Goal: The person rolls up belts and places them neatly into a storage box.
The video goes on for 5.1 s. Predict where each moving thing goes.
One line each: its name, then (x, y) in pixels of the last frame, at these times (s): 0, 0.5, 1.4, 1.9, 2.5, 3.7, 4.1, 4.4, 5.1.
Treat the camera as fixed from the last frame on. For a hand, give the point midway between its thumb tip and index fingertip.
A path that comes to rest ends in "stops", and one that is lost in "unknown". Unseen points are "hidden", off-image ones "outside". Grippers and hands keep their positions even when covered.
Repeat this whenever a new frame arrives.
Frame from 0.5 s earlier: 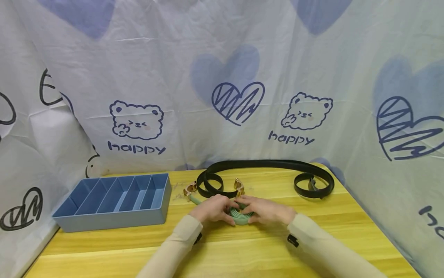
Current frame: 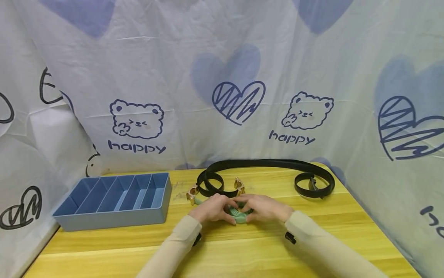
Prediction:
left hand: (236, 212) (236, 213) (239, 212) (237, 212) (239, 210) (221, 219) (219, 214) (233, 208) (239, 214)

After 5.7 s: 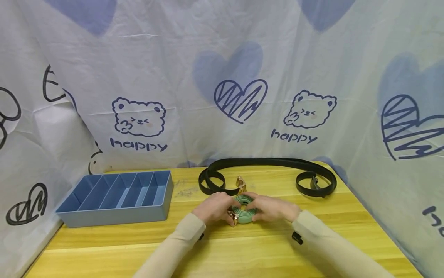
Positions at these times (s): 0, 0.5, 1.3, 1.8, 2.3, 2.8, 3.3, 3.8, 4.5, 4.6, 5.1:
light green belt: (244, 212) (245, 212) (246, 211) (242, 208) (240, 200) (223, 194) (204, 190) (157, 175) (106, 176) (91, 176) (60, 181)
left hand: (238, 214) (236, 214) (238, 214) (236, 205) (230, 196) (216, 193) (205, 192) (156, 176) (103, 179) (89, 179) (57, 183)
right hand: (245, 212) (244, 213) (244, 214) (237, 206) (231, 197) (221, 188) (213, 182) (190, 202) (165, 208) (166, 207) (169, 201)

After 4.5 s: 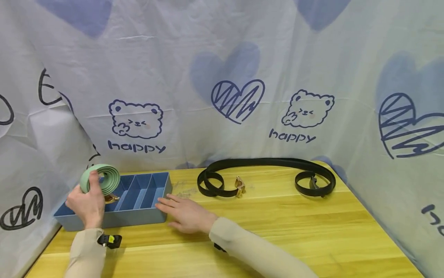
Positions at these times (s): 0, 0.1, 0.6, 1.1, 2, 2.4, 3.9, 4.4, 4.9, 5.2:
light green belt: (102, 178) (87, 179) (55, 185) (68, 184) (83, 183) (82, 188) (77, 196) stops
left hand: (100, 182) (86, 182) (54, 187) unknown

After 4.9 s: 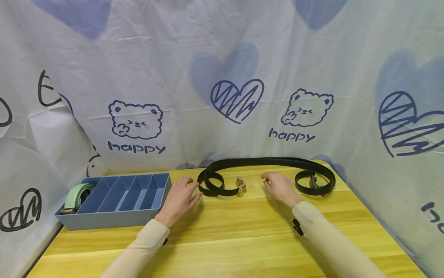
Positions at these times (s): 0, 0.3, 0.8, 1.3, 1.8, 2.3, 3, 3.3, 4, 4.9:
left hand: (200, 187) (212, 193) (227, 202) (231, 202) (235, 205) (240, 186) (238, 192) (231, 191) (227, 213) (230, 222)
right hand: (259, 178) (277, 176) (287, 181) (270, 176) (251, 173) (237, 183) (278, 162) (291, 176) (286, 175) (236, 203)

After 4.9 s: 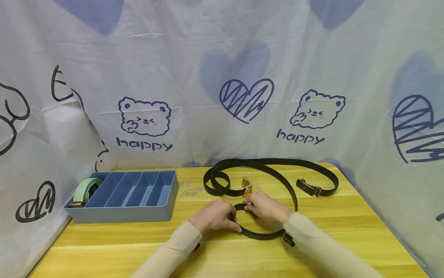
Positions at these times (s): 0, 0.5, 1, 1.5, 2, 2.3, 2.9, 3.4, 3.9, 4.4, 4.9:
left hand: (236, 222) (236, 220) (238, 217) (237, 215) (234, 212) (235, 207) (235, 206) (234, 203) (234, 212) (235, 208) (235, 215)
right hand: (242, 204) (242, 210) (233, 211) (235, 210) (236, 215) (236, 213) (237, 209) (235, 210) (236, 209) (235, 212) (235, 212)

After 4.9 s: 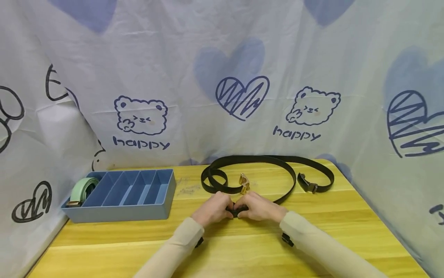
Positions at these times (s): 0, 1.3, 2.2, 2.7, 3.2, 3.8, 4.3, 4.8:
black belt with gold buckle: (255, 159) (253, 159) (251, 159) (249, 159) (248, 159) stops

